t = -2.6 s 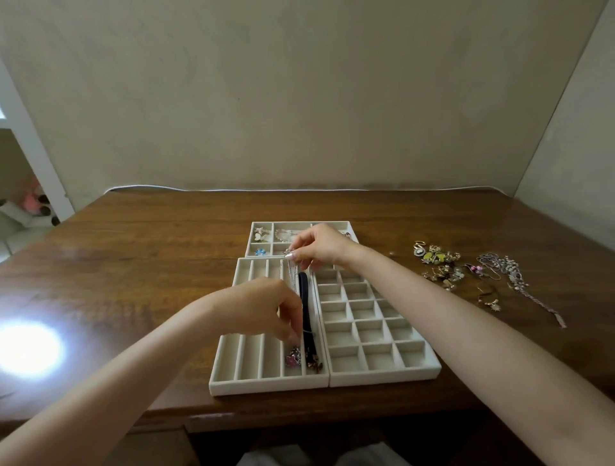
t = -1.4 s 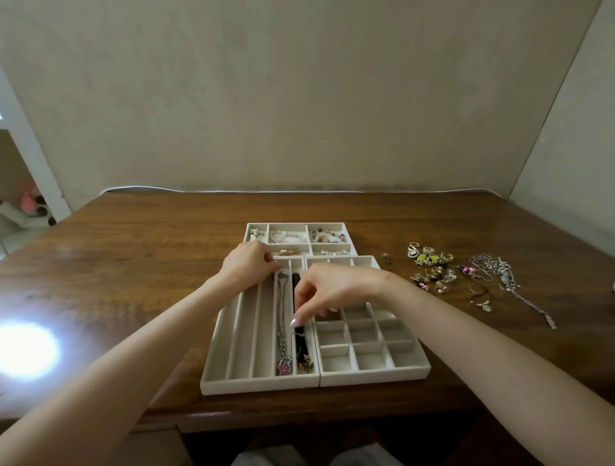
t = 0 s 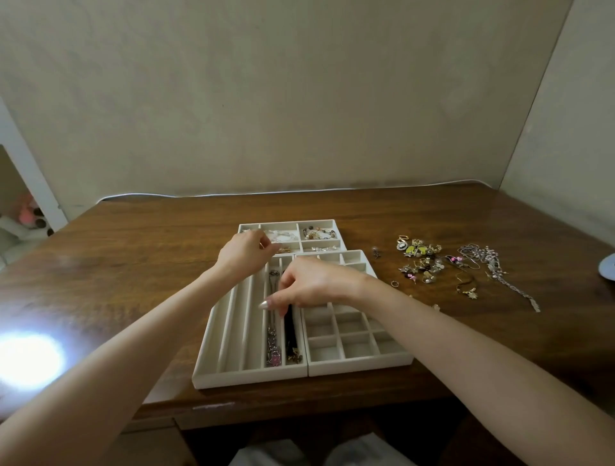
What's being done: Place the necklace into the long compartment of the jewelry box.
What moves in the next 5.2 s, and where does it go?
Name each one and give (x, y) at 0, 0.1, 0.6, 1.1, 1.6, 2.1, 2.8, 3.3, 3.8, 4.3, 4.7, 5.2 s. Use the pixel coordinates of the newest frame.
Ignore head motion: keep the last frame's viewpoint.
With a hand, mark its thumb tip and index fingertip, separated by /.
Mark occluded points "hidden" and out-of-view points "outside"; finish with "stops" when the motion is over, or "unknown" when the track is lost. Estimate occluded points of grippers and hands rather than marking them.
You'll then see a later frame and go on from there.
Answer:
pearl bead necklace: (486, 257) (486, 257) (486, 257) (479, 250) (472, 243) (464, 236) (422, 218) (392, 234) (401, 224) (426, 207) (438, 220) (439, 209)
long silver chain necklace: (505, 282) (505, 282) (505, 282) (505, 282) (469, 257) (490, 262) (448, 262) (408, 258) (388, 265) stops
left hand: (279, 241)/(267, 248) (282, 241)/(273, 247) (364, 250)/(362, 250) (421, 258)/(420, 259) (416, 263)/(419, 263) (428, 241)/(422, 224) (418, 232)/(424, 230) (381, 224)/(392, 228) (372, 223)/(383, 231) (363, 223)/(370, 229) (352, 226)/(360, 231) (349, 229)/(354, 233)
right hand: (259, 301)/(277, 314) (272, 294)/(287, 307) (384, 248)/(383, 259) (476, 247)/(476, 247) (471, 251)/(469, 253) (460, 196)/(458, 201) (409, 196)/(404, 186) (390, 248)/(386, 231) (417, 221)/(412, 213) (435, 196)/(429, 191) (437, 204)/(427, 189) (448, 185)/(443, 175)

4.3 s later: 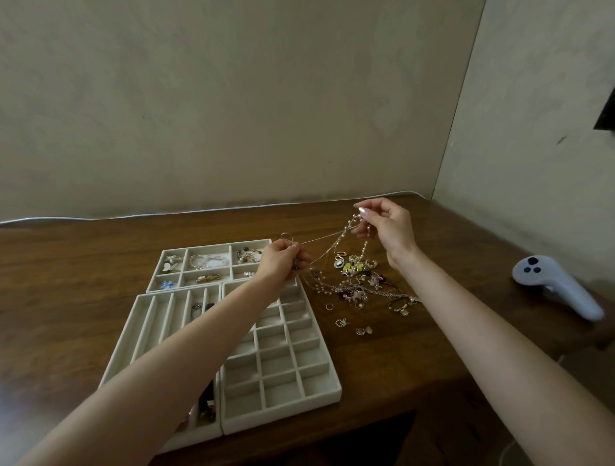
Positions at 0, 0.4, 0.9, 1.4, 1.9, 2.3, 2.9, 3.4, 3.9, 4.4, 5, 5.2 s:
pearl bead necklace: (354, 227) (366, 240) (366, 228) (348, 237) (349, 243) (343, 246) (323, 225) (324, 236) (306, 228) (259, 246) (235, 240) (215, 235)
left hand: (296, 244)/(303, 249) (286, 247)/(293, 253) (283, 250)/(289, 254) (340, 252)/(337, 238) (332, 241)/(333, 245) (313, 247)/(313, 242) (305, 214)/(304, 218) (292, 241)/(290, 236) (257, 219)/(259, 221) (255, 214)/(253, 207) (253, 243)/(248, 229) (215, 272)/(215, 261)
right hand: (363, 214)/(358, 209) (366, 222)/(355, 208) (375, 203)/(369, 194) (351, 219)/(341, 208) (343, 229)/(335, 217) (339, 227)/(331, 214) (345, 238)/(338, 227) (350, 218)/(346, 218) (352, 221)/(348, 220) (299, 249)/(294, 241) (231, 203)/(231, 198) (235, 194)/(232, 189)

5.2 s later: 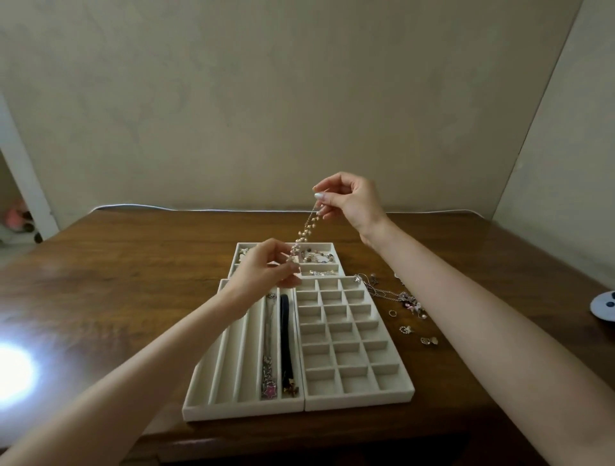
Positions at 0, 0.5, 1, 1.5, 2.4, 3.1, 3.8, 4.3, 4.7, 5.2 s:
pearl bead necklace: (306, 233) (257, 292) (254, 310) (262, 360) stops
long silver chain necklace: (386, 293) (386, 293) (386, 293) (386, 293) (398, 296) (404, 273) (392, 263) (387, 255) (378, 258) (357, 261)
left hand: (297, 266)/(297, 257) (252, 333)/(247, 331) (267, 353)/(259, 348) (272, 302)/(265, 312) (380, 286)/(380, 274) (400, 272)/(397, 258) (353, 232)/(360, 240) (339, 227)/(350, 228) (333, 229)/(345, 229) (344, 230)/(343, 231)
right hand: (320, 198)/(318, 193) (277, 256)/(272, 250) (262, 278)/(256, 272) (273, 274)/(265, 270) (401, 295)/(405, 292) (406, 248)/(412, 249) (404, 245)/(407, 244) (428, 244)/(425, 246) (410, 233)/(401, 234) (358, 267)/(357, 272)

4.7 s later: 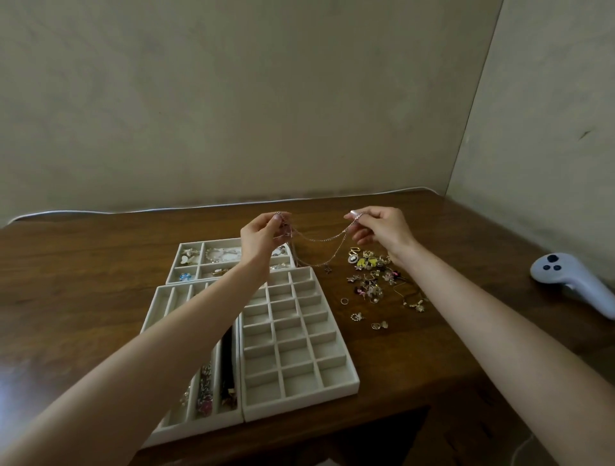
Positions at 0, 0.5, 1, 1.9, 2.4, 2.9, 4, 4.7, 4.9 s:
long silver chain necklace: (317, 248) (292, 254) (290, 262) (297, 266) (302, 261) (298, 254) (201, 264) (144, 307) (143, 307)
left hand: (277, 220)/(290, 219) (287, 221)/(287, 221) (277, 235)/(279, 219) (277, 247)/(289, 229) (288, 237)/(287, 226) (284, 243)/(281, 221) (197, 290)/(192, 292) (145, 330)/(143, 327) (149, 326)/(148, 326)
right hand: (356, 217)/(347, 219) (304, 258)/(305, 263) (317, 262)/(306, 258) (305, 257)/(304, 251) (308, 236)/(306, 243) (296, 220)/(296, 222) (237, 222)/(233, 218) (172, 258)/(165, 253) (170, 248)/(163, 243)

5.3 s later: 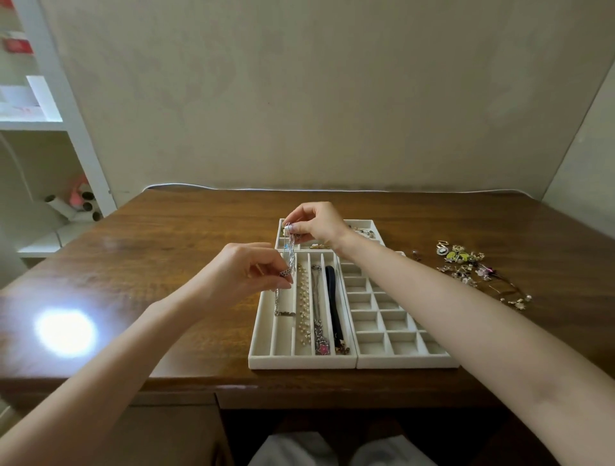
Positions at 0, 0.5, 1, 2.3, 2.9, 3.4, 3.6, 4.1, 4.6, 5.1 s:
long silver chain necklace: (290, 267) (291, 294) (287, 293) (299, 331) stops
dark gold necklace with charms: (506, 289) (506, 289) (506, 289) (506, 289) (506, 289) (506, 289) (511, 291) (513, 281) (489, 227) (466, 199)
left hand: (288, 285)/(291, 280) (290, 335)/(289, 330) (292, 336)/(294, 332) (294, 261)/(291, 261) (391, 262)/(388, 249) (449, 269)/(445, 259) (458, 273)/(455, 264) (464, 263)/(461, 258) (454, 252)/(448, 235) (437, 231)/(441, 235)
right hand: (290, 233)/(287, 227) (285, 255)/(283, 249) (280, 241)/(278, 236) (362, 247)/(356, 246) (438, 250)/(432, 247) (499, 267)/(494, 263) (496, 274)/(501, 273) (495, 257)/(493, 263) (494, 204)/(494, 209) (464, 190)/(468, 195)

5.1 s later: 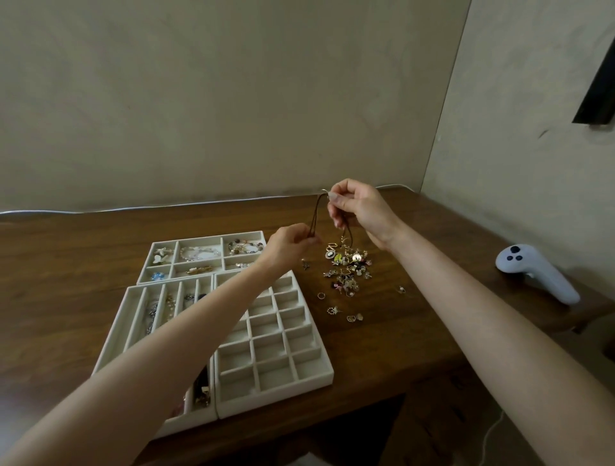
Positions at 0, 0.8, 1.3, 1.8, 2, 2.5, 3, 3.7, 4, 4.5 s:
dark gold necklace with charms: (327, 207) (276, 223) (268, 244) (275, 241) (279, 232) (256, 213) (190, 253) (112, 323) (104, 339) (103, 329)
left hand: (315, 238)/(320, 241) (252, 209)/(273, 217) (262, 216)/(282, 217) (272, 241)/(272, 237) (270, 235)/(267, 238) (240, 242)/(244, 245) (159, 290)/(170, 284) (117, 378)/(118, 378) (123, 400)/(114, 397) (117, 387)/(118, 376)
right hand: (328, 196)/(331, 201) (287, 229)/(287, 227) (261, 240)/(259, 235) (281, 215)/(282, 218) (286, 209)/(285, 210) (288, 173)/(285, 167) (238, 212)/(233, 209) (148, 267)/(140, 262) (134, 280)/(127, 272) (139, 288)/(127, 276)

